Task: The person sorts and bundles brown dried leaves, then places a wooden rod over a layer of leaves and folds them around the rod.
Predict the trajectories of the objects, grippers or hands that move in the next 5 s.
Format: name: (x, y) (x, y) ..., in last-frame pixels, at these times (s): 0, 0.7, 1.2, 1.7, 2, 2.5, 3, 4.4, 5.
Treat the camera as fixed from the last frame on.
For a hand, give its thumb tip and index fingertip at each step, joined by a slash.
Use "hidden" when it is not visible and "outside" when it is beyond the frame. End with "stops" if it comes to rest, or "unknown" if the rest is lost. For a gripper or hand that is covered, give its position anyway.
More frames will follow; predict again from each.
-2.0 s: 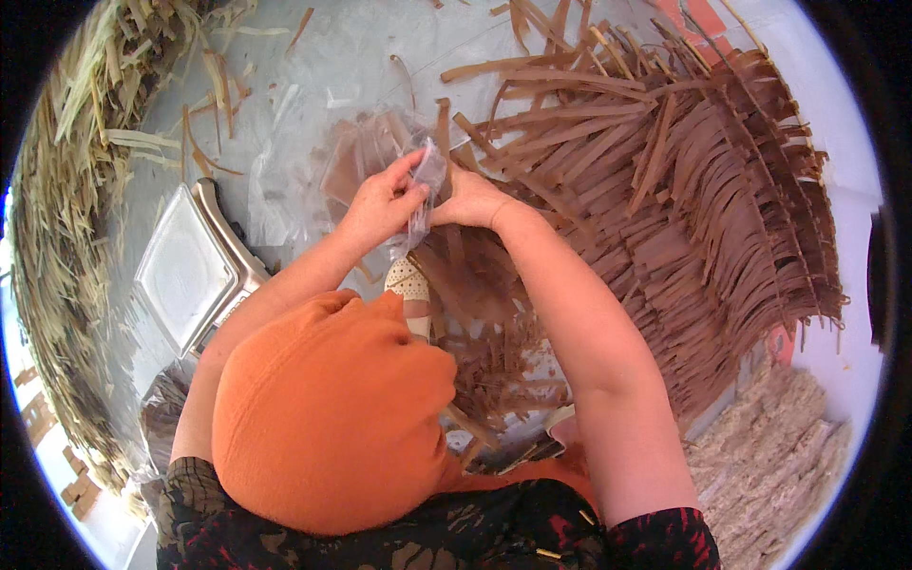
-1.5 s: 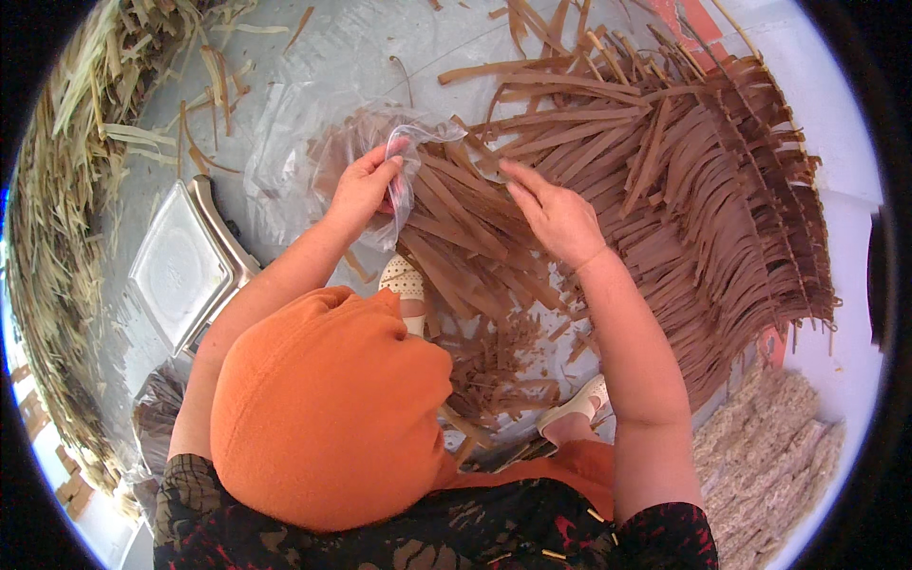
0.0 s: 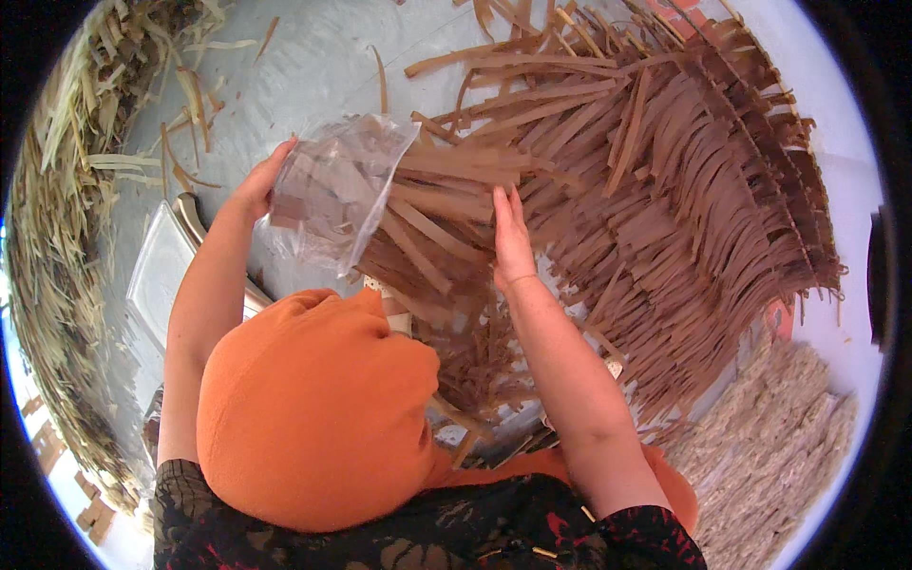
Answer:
clear plastic bag: (339, 192) (325, 199) (331, 186) (337, 172) (341, 164) stops
bundle of cut brown leaves: (420, 214) (520, 243) (664, 318) stops
long wooden rod: (744, 135) (744, 135) (744, 135) (744, 135) (786, 232) (751, 261) (721, 251) (764, 408) (733, 356)
bunch of folded brown leaf strips: (684, 171) (684, 171) (684, 171) (767, 246) (779, 261) (737, 306) (736, 321) (732, 402) (630, 312)
left hand: (290, 143)/(292, 157) (397, 201)/(415, 157) (614, 159)/(596, 120) (648, 167)/(641, 171) (639, 187)/(640, 193) (571, 198)/(555, 167) (653, 210)/(654, 191) (659, 286)/(675, 286) (677, 283)/(694, 267)
right hand: (500, 184)/(507, 187) (607, 279)/(604, 263) (688, 340)/(683, 338) (699, 250)/(693, 260) (697, 265)/(692, 272) (648, 330)/(629, 334) (652, 351)/(635, 354) (695, 398)/(693, 391) (682, 403)/(679, 393)

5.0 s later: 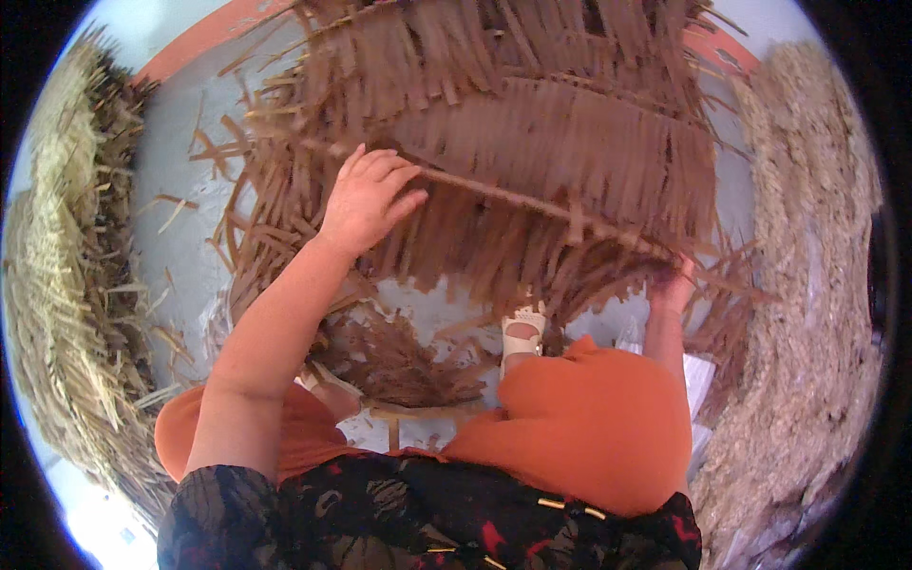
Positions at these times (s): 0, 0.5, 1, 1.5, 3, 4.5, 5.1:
long wooden rod: (499, 194) (468, 201) (484, 211) (509, 214) (495, 196) (486, 219) (507, 215)
bunch of folded brown leaf strips: (477, 239) (447, 243) (474, 222) (493, 232) (465, 230) (415, 256) (408, 247)
left hand: (418, 195)/(417, 163) (263, 143)/(285, 136) (308, 165)/(330, 159) (334, 186)/(353, 183) (335, 181)/(355, 186) (512, 230)/(522, 200) (560, 236)/(568, 200)
right hand: (685, 253)/(674, 244) (695, 268)/(682, 259) (682, 249)/(670, 238) (672, 233)/(661, 219) (643, 206)/(622, 192) (543, 266)/(539, 240) (574, 228)/(563, 212)

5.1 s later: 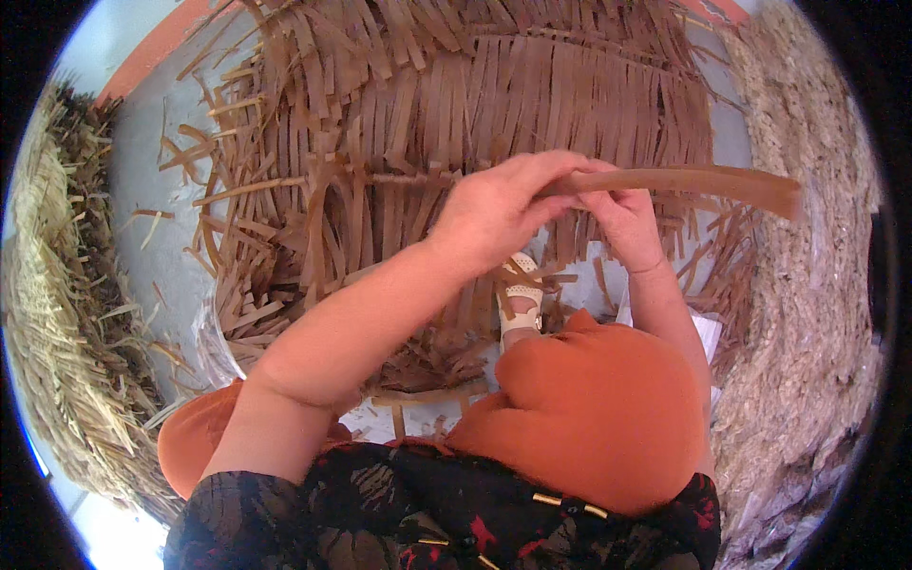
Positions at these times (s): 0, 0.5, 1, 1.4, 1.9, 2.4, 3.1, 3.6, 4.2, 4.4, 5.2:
long wooden rod: (492, 182) (469, 195) (457, 195) (460, 192) (447, 190) (446, 197) (446, 162) (445, 163) (463, 167) (473, 161) (478, 185)
bunch of folded brown leaf strips: (385, 231) (377, 243) (375, 234) (372, 224) (364, 221) (371, 219) (392, 206) (397, 200) (394, 194) (404, 187) (386, 200)
left hand: (553, 203)/(559, 163) (470, 241)/(467, 194) (505, 228)/(500, 204) (482, 215)/(479, 187) (473, 241)/(441, 197) (443, 242)/(403, 212) (468, 211)/(441, 197) (447, 201)/(420, 194) (446, 231)/(393, 185) (442, 214)/(408, 191) (505, 233)/(522, 201)
right hand: (568, 193)/(554, 176) (548, 223)/(562, 215) (552, 234)/(561, 225) (561, 236)/(569, 220) (556, 223)/(562, 248) (526, 229)/(536, 236) (574, 229)/(595, 231) (593, 228)/(608, 226) (513, 214)/(520, 228) (526, 210)/(535, 231) (520, 214)/(528, 212)

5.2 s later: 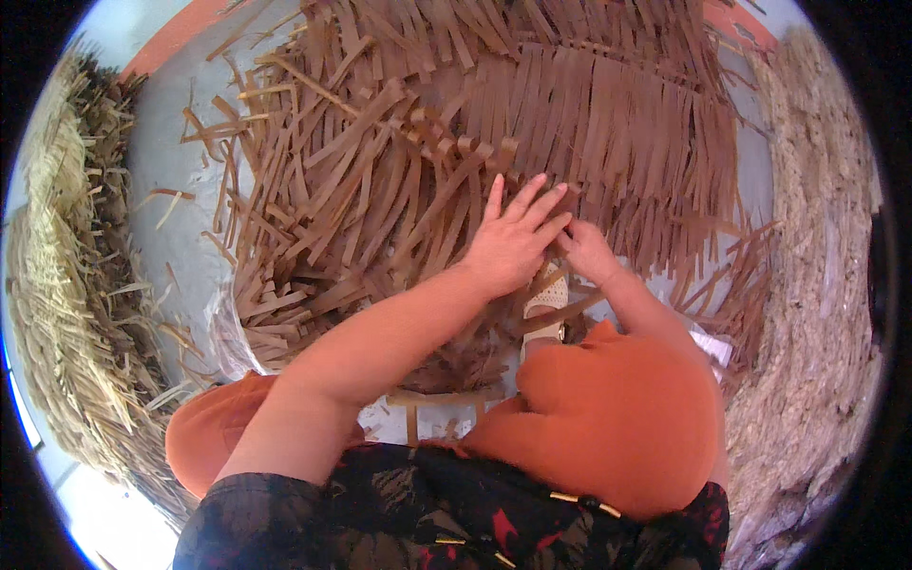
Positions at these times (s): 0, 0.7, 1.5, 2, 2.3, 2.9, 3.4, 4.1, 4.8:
long wooden rod: (513, 192) (520, 210) (555, 205) (595, 260) (608, 247) (631, 235) (693, 282) (733, 275) (764, 353)
bunch of folded brown leaf strips: (420, 199) (402, 200) (401, 207) (418, 213) (408, 222) (395, 225) (396, 231) (419, 230) (422, 271)
left hand: (538, 242)/(557, 212) (497, 208)/(511, 197) (491, 195)/(501, 184) (499, 227)/(506, 213) (504, 220)/(513, 205) (478, 211)/(480, 194) (497, 220)/(490, 198) (518, 218)/(510, 196) (660, 161)/(648, 107)
right hand: (552, 225)/(558, 222) (601, 269)/(596, 273) (613, 255)/(622, 237) (549, 251)/(551, 225) (585, 249)/(582, 232) (638, 259)/(626, 226) (689, 309)/(682, 269) (662, 273)/(652, 235) (762, 404)/(780, 361)

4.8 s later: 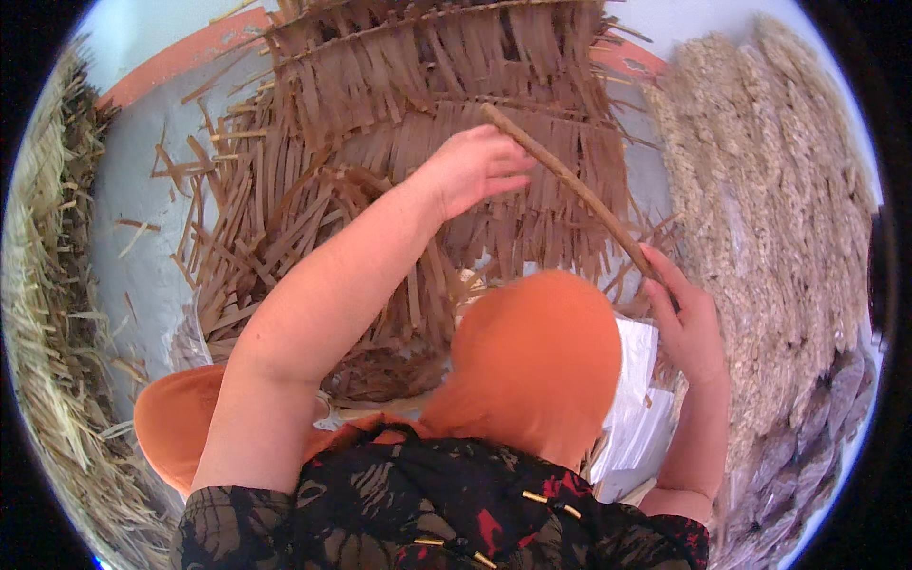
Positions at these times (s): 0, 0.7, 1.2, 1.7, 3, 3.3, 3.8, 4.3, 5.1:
long wooden rod: (634, 249) (611, 437) (588, 425) hidden hidden hidden hidden hidden hidden
bunch of folded brown leaf strips: (378, 242) (378, 242) (378, 242) (372, 248) (381, 220) (346, 178) (329, 275) (303, 273) (376, 336)
left hand: (516, 149)/(512, 124) (614, 364)/(626, 329) (578, 175)/(591, 153) (310, 228)/(281, 205) (369, 210)/(366, 188) (326, 152)/(334, 136) (311, 256)/(331, 224) (275, 244)/(308, 228) (389, 295)/(408, 274)
right hand: (654, 287)/(652, 252) (607, 453)/(625, 414) (596, 415)/(612, 383) (441, 213)/(450, 208) (388, 188)/(399, 183) (356, 118)/(367, 111) (312, 191)/(344, 180) (291, 234)/(330, 226) (292, 242)/(312, 199)

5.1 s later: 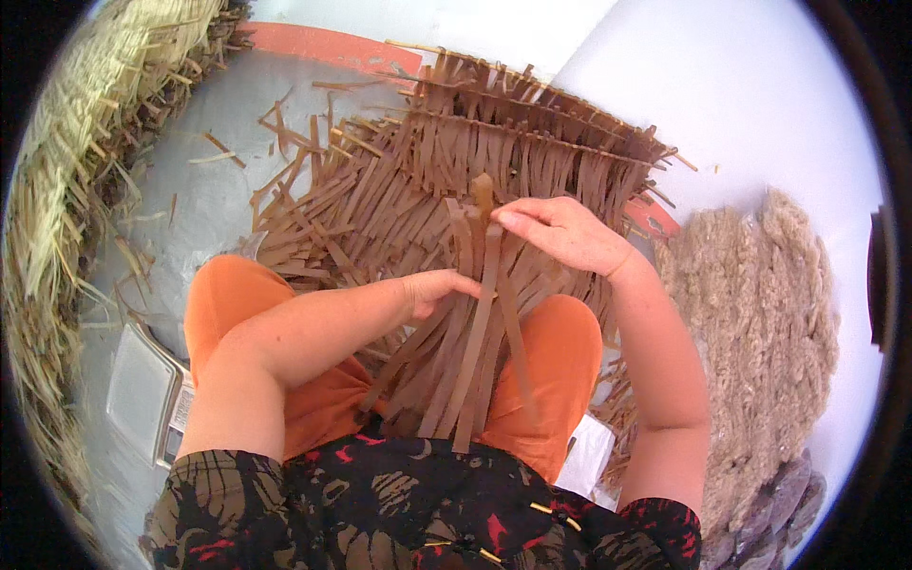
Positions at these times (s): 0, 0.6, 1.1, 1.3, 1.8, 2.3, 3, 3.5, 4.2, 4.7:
bunch of folded brown leaf strips: (467, 313) (473, 311) (468, 314) (470, 282) (438, 221) (435, 207) (409, 214) (437, 234) (442, 228) (442, 223)
left hand: (486, 292)/(493, 290) (503, 274)/(508, 289) (510, 281)/(505, 285) (490, 248)/(488, 256) (440, 153)/(424, 167) (472, 200)/(434, 163) (393, 148)/(422, 161) (428, 174)/(454, 198) (420, 171)/(456, 188) (439, 177)/(460, 197)
right hand: (512, 211)/(506, 203) (511, 179)/(503, 183) (513, 180)/(505, 169) (600, 185)/(584, 188) (442, 218)/(447, 200) (429, 221)/(468, 183) (488, 182)/(520, 162) (474, 182)/(453, 192) (474, 174)/(470, 174) (457, 186)/(473, 168)

